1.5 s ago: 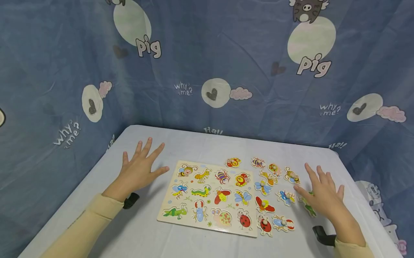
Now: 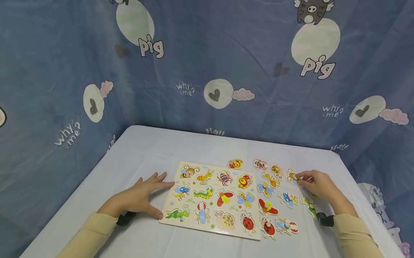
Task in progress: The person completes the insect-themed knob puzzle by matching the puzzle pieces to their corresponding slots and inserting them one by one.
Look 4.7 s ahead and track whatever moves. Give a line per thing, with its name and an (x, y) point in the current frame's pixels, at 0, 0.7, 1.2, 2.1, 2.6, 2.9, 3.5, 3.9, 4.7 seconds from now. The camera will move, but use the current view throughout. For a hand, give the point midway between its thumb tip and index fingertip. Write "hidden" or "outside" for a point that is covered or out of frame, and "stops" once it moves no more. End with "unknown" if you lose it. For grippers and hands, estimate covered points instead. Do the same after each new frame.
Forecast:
bee puzzle piece with curly antennae: (293, 176) (293, 177) (294, 177) (280, 168) (261, 162) (250, 162) (232, 163) (222, 164) (206, 169)
right hand: (290, 179) (288, 178) (289, 177) (274, 167) (255, 162) (244, 162) (226, 162) (217, 164) (201, 168)

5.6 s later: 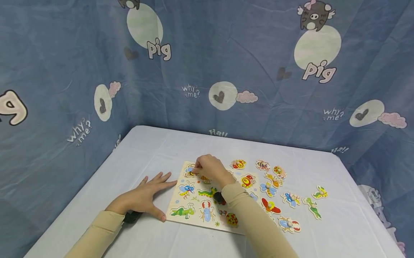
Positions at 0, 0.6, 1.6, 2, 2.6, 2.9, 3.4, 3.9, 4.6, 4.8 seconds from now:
right hand: (188, 171) (186, 171) (189, 173) (203, 170) (229, 171) (238, 172) (251, 177) (259, 178) (266, 180) (266, 181)

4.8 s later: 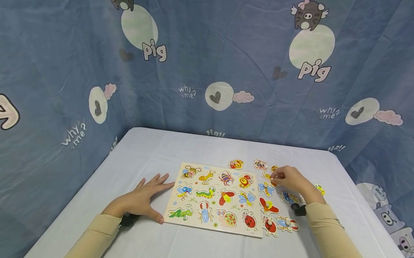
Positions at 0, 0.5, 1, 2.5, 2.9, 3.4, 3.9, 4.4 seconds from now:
orange ant puzzle piece: (272, 180) (272, 179) (272, 179) (257, 175) (246, 175) (235, 175) (224, 176) (215, 176)
right hand: (264, 180) (264, 180) (265, 179) (249, 174) (239, 174) (229, 174) (219, 175) (210, 176)

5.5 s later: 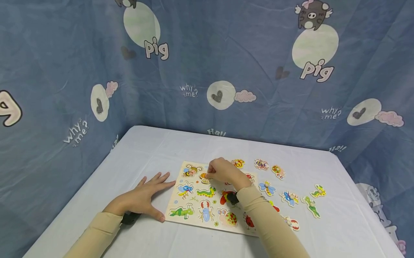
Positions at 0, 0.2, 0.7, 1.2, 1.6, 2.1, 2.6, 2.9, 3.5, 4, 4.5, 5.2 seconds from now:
right hand: (201, 176) (201, 176) (200, 176) (200, 177) (201, 177) (213, 171) (228, 167) (235, 163) (249, 162) (255, 164) stops

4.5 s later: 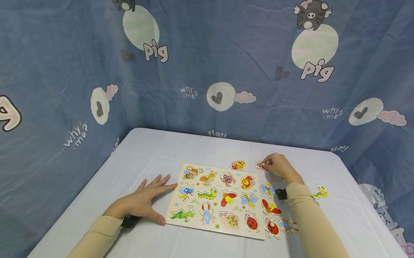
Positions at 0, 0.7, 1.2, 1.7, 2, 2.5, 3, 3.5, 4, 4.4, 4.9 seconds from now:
striped spider puzzle piece: (262, 166) (261, 167) (258, 169) (253, 171) (249, 173) (240, 176) (232, 178) (228, 178) stops
right hand: (256, 166) (256, 167) (254, 169) (248, 170) (244, 172) (235, 174) (229, 177) (225, 178) stops

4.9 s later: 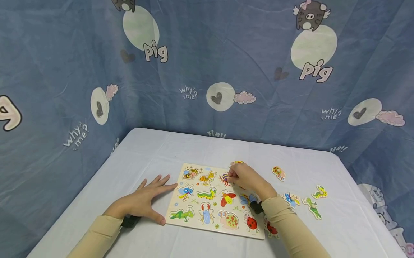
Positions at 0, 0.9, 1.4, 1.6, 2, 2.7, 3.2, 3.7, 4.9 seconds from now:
right hand: (222, 179) (230, 165) (230, 163) (230, 164) (230, 164) (234, 163) stops

